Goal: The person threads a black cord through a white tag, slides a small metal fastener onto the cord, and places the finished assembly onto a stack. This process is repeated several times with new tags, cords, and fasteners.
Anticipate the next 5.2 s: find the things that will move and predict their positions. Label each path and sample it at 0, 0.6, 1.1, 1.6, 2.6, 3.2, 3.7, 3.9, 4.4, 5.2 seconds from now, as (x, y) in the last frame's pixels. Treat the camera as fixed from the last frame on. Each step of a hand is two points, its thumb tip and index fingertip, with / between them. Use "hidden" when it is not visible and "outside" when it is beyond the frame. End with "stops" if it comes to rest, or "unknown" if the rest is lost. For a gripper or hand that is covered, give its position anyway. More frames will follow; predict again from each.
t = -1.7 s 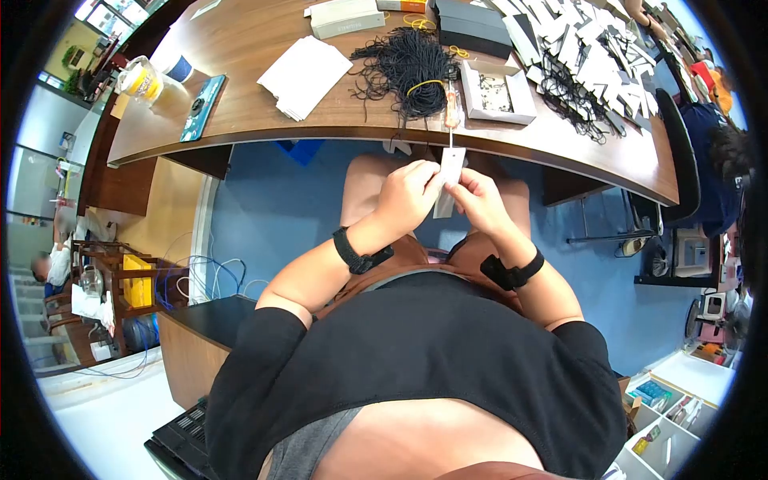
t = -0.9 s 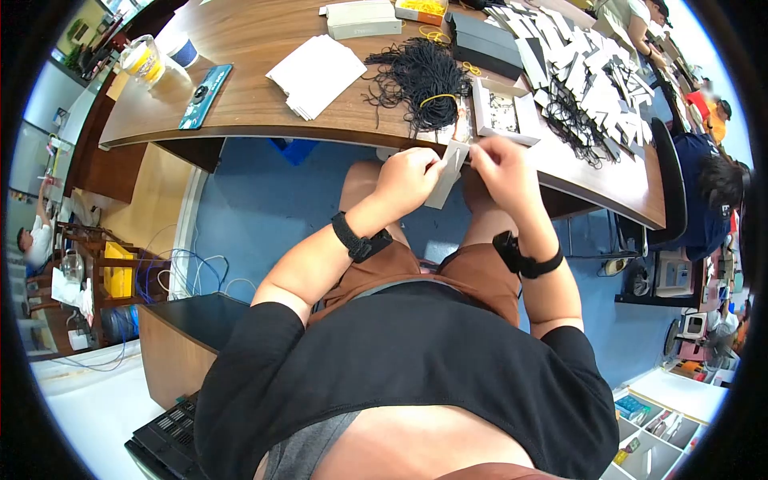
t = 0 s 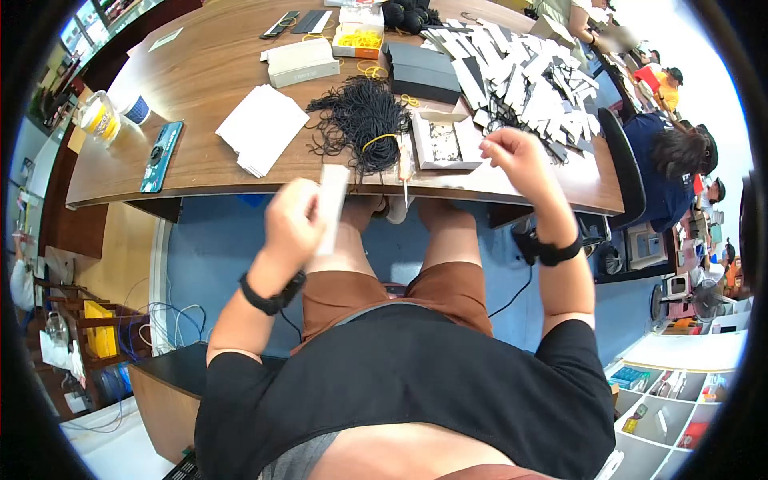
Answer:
white paper tag: (330, 208) (288, 132) (295, 124) (295, 125) (289, 136) stops
thick stack of black tags: hidden (446, 75) (448, 72) (449, 72) (444, 73) (475, 64) (505, 165) (515, 166) (406, 228) (406, 224)
left hand: (322, 199)/(317, 199) (279, 133)/(279, 130) (279, 122)/(277, 116) (274, 129)/(270, 111) (286, 176)/(278, 166) (302, 180)/(295, 172) (384, 203)/(378, 193) (411, 225)/(405, 216) (410, 239)/(400, 214) (409, 240)/(399, 205)
right hand: (484, 145)/(484, 147) (435, 92)/(431, 76) (429, 90)/(425, 71) (428, 87)/(423, 72) (427, 94)/(426, 71) (488, 89)/(491, 68) (512, 185)/(521, 161) (519, 185)/(529, 162) (407, 252)/(405, 219) (404, 240)/(399, 209)

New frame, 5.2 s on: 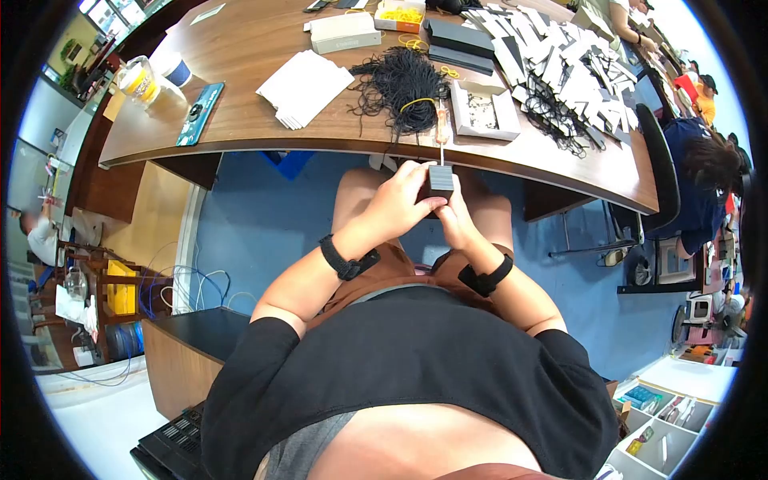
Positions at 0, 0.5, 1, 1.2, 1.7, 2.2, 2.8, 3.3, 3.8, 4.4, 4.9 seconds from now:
thick stack of black tags: (439, 184) (442, 174) (439, 167) (441, 167) (440, 160) stops
thin bunch of black tags: hidden hidden hidden hidden hidden hidden (438, 175) (440, 189) (561, 123) (523, 84) (451, 51)
left hand: (441, 201)/(434, 166) (442, 188)/(432, 159) (433, 181)/(427, 158) (431, 179)/(425, 155) (428, 170)/(420, 165) (432, 174)/(420, 176) (429, 187)/(424, 184) (428, 197)/(426, 190) (437, 198)/(436, 195) (409, 196)/(409, 192) (384, 193)/(384, 189)
right hand: (436, 204)/(433, 173) (439, 196)/(434, 165) (436, 192)/(434, 162) (444, 183)/(449, 173) (446, 175)/(447, 169) (444, 175)/(451, 170) (442, 182)/(454, 174) (442, 196)/(451, 186) (568, 122)/(572, 118) (533, 85)/(525, 77) (463, 49)/(453, 48)

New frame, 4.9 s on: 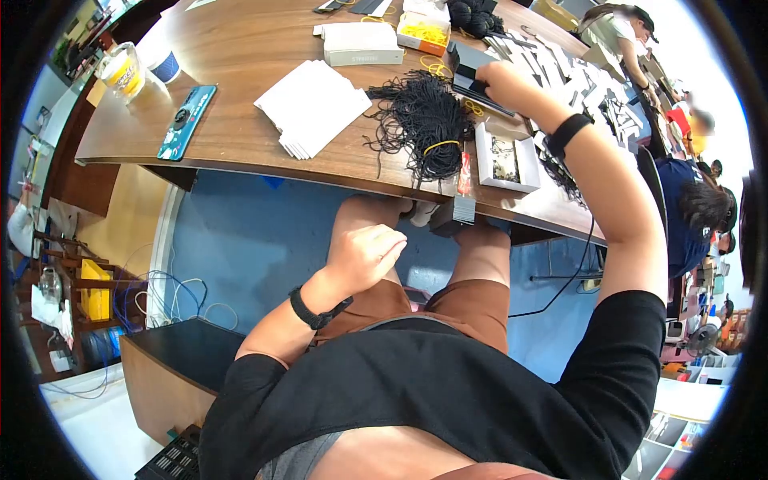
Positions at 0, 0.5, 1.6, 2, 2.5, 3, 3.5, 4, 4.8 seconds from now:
white paper tag: (342, 125) (342, 125) (357, 114) (449, 247) (451, 247) (457, 240) stops
black cord: hidden hidden hidden hidden hidden hidden (451, 163) (467, 178) (467, 248)
left hand: (401, 245)/(402, 241) (402, 242)/(403, 238) (324, 133)/(312, 127) (442, 261)/(438, 253) (449, 240)/(444, 236) (453, 231)/(442, 233) (445, 230)/(431, 230) (441, 229)/(444, 240) (471, 255)/(474, 263)
right hand: (492, 85)/(480, 81) (478, 78)/(474, 75) (532, 248)/(524, 238) (457, 253)/(452, 250) (457, 249)/(456, 246) (476, 239)/(478, 240) (457, 168)/(455, 160) (479, 179)/(480, 178) (483, 259)/(473, 247)

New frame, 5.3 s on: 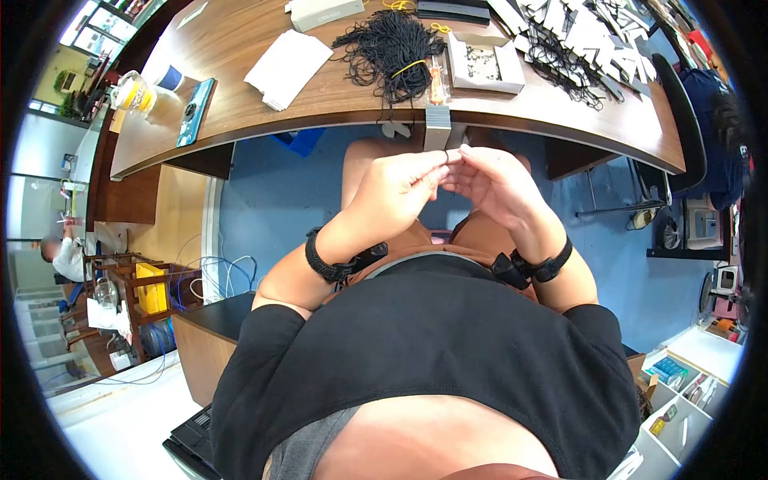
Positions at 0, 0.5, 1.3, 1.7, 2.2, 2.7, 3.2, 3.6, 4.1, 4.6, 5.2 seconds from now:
black cord: (448, 158) (455, 148) (456, 156) (462, 165) (454, 161) (440, 156) (428, 135) (424, 124) (422, 119) (428, 125) (433, 132)
small metal fastener: hidden hidden hidden hidden hidden hidden hidden (481, 65) (510, 40) (445, 125) (438, 131)
left hand: (441, 172)/(453, 158) (447, 168)/(456, 174) (440, 189)/(449, 200) (440, 195)/(450, 202) (417, 186)/(419, 153) (434, 173)/(447, 165) (419, 144)/(425, 146) (422, 134)/(429, 137) (418, 129)/(424, 125) (414, 130)/(419, 125) (425, 137)/(433, 134)
right hand: (468, 148)/(442, 157) (483, 126)/(454, 126) (488, 124)/(468, 120) (495, 116)/(477, 113) (465, 144)/(454, 139) (439, 166)/(428, 157) (493, 79)/(484, 80) (489, 61)/(490, 64) (494, 38)/(496, 27) (452, 120)/(447, 75) (443, 136)/(447, 120)

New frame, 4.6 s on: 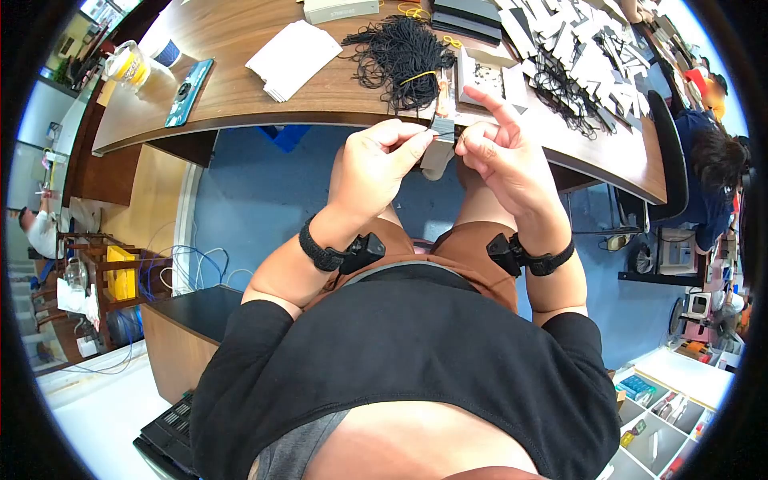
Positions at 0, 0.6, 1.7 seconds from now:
black cord: (440, 138) (445, 145) (442, 162)
left hand: (426, 141)/(431, 136) (436, 149)/(444, 148) (442, 168)/(438, 164)
right hand: (469, 137)/(465, 92) (455, 150)/(459, 135) (452, 169)/(451, 155)

